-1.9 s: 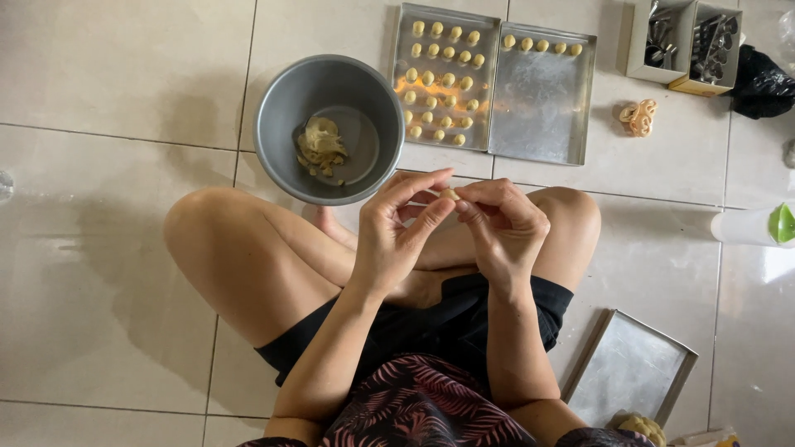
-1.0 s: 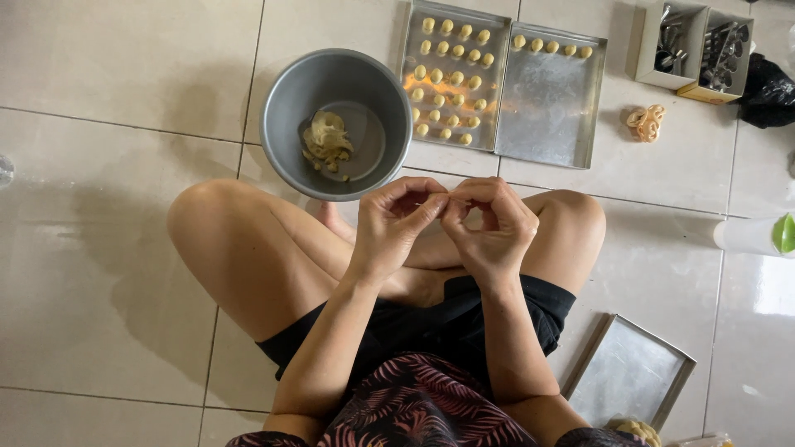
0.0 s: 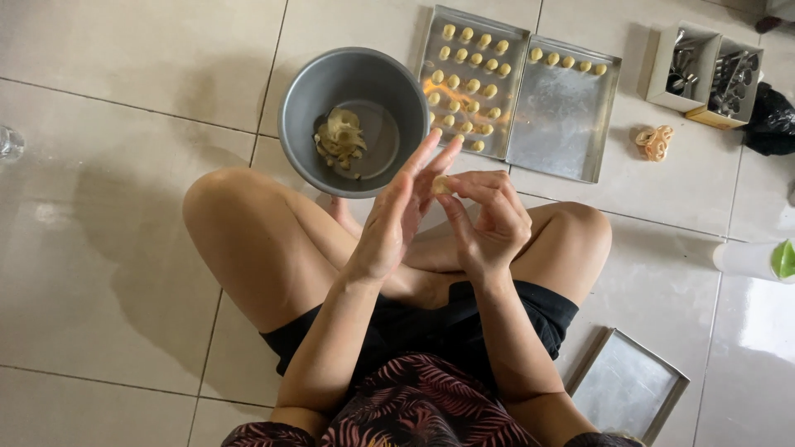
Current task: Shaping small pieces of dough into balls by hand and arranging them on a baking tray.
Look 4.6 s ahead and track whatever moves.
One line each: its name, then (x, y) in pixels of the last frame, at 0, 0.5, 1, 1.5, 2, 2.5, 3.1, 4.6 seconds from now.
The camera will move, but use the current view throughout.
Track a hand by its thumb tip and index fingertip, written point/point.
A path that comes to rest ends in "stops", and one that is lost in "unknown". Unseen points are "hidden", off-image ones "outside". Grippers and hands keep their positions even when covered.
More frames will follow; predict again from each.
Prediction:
small yellow dough ball: (440, 185) (450, 190) (460, 195) (469, 199) (475, 191) (475, 197) (482, 203) (525, 77)
left hand: (403, 171)/(434, 129) (393, 145)/(469, 97) (441, 147)/(497, 114) (437, 113)/(518, 91) (445, 109)/(526, 92) (447, 125)/(518, 111) (438, 124)/(534, 108) (271, 128)/(308, 90)
right hand: (432, 194)/(448, 177) (410, 272)/(409, 142) (424, 271)/(407, 156) (498, 209)/(504, 193) (512, 206)/(529, 183) (504, 206)/(520, 169) (477, 215)/(492, 192) (526, 86)/(528, 71)

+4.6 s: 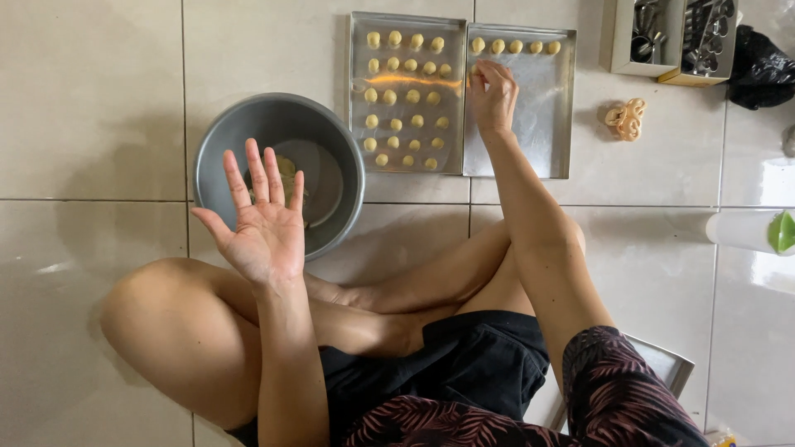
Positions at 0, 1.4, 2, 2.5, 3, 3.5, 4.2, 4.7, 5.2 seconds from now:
small yellow dough ball: hidden hidden (353, 187) hidden hidden hidden hidden (394, 271) (383, 260)
left hand: (191, 212)/(227, 156) (305, 162)/(301, 159) (300, 173)/(296, 149) (351, 187)/(411, 164) (324, 371)/(309, 225) (290, 209)/(410, 148) (318, 205)/(439, 169) (361, 186)/(424, 162) (323, 189)/(417, 150)
right hand: (478, 76)/(476, 61) (317, 150)/(316, 148) (369, 197)/(357, 180) (366, 280)/(357, 264) (340, 365)/(300, 217) (358, 394)/(306, 238) (364, 346)/(359, 168) (412, 421)/(377, 204) (376, 288)/(373, 251)

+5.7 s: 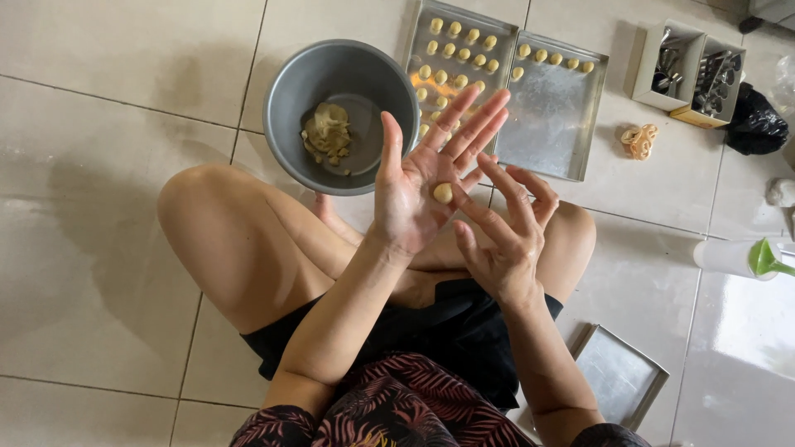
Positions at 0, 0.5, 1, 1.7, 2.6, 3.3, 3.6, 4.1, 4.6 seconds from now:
small yellow dough ball: (442, 192) (435, 196) (442, 214) hidden (446, 196) (447, 198) (448, 195) (450, 195) (518, 123)
left hand: (380, 117)/(474, 89) (403, 121)/(476, 101) (406, 128)/(502, 103) (394, 118)/(492, 91) (417, 125)/(494, 106) (399, 122)/(477, 100) (410, 124)/(489, 105) (454, 135)/(498, 117) (272, 92)/(337, 64)
right hand: (453, 217)/(452, 194) (440, 225)/(447, 207) (436, 220)/(446, 216) (439, 245)/(435, 207) (466, 200)/(461, 188) (446, 204)/(454, 201) (448, 208)/(455, 190) (447, 210)/(458, 189) (517, 127)/(531, 112)

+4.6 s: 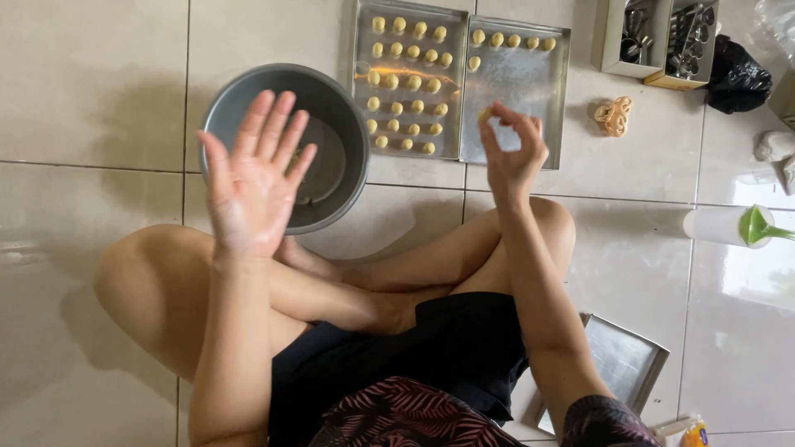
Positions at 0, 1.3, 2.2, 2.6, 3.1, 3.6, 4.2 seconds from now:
small yellow dough ball: (484, 114) hidden (463, 81) stops
left hand: (193, 137)/(265, 91) (246, 109)/(239, 81) (281, 141)/(291, 137) (288, 138)/(293, 141) (292, 130)/(295, 135) (291, 121)/(289, 115) (290, 114)/(294, 118)
right hand: (482, 120)/(495, 103) (480, 88)/(479, 58) (309, 151)/(310, 144) (308, 148)/(314, 144) (306, 155)/(313, 151) (303, 190)/(304, 184) (317, 164)/(319, 167)

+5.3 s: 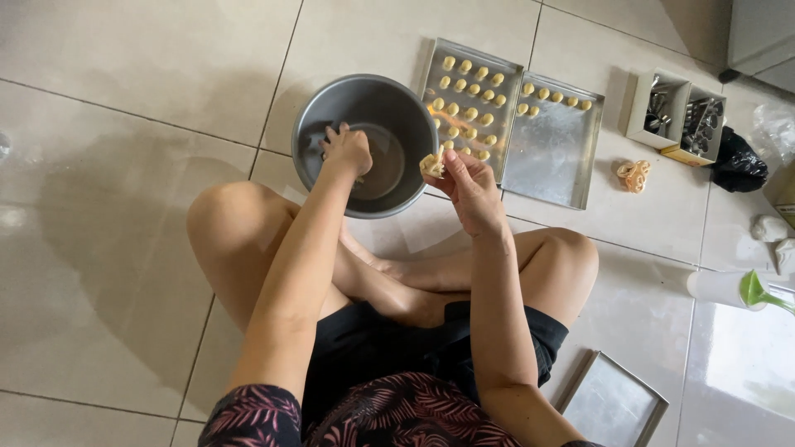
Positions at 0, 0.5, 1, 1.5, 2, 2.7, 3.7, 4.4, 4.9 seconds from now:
small piece of yellow dough: (431, 164) (432, 145) (443, 148) (431, 149) (430, 145) (454, 139) (430, 154) hidden hidden
left hand: (354, 159)/(357, 147) (427, 158)/(427, 138) (435, 150)/(433, 129) (433, 157)/(431, 144) (428, 153)/(427, 140) (433, 152)/(440, 119) (433, 149)/(429, 124) (430, 147)/(432, 140) (429, 147)/(430, 140)
right hand: (448, 150)/(433, 160) (435, 152)/(441, 146) (446, 146)/(457, 133) (440, 157)/(443, 151) (428, 150)/(437, 138) (461, 142)/(464, 135) (417, 158)/(428, 128) (427, 161)/(439, 140) (418, 166)/(434, 140)

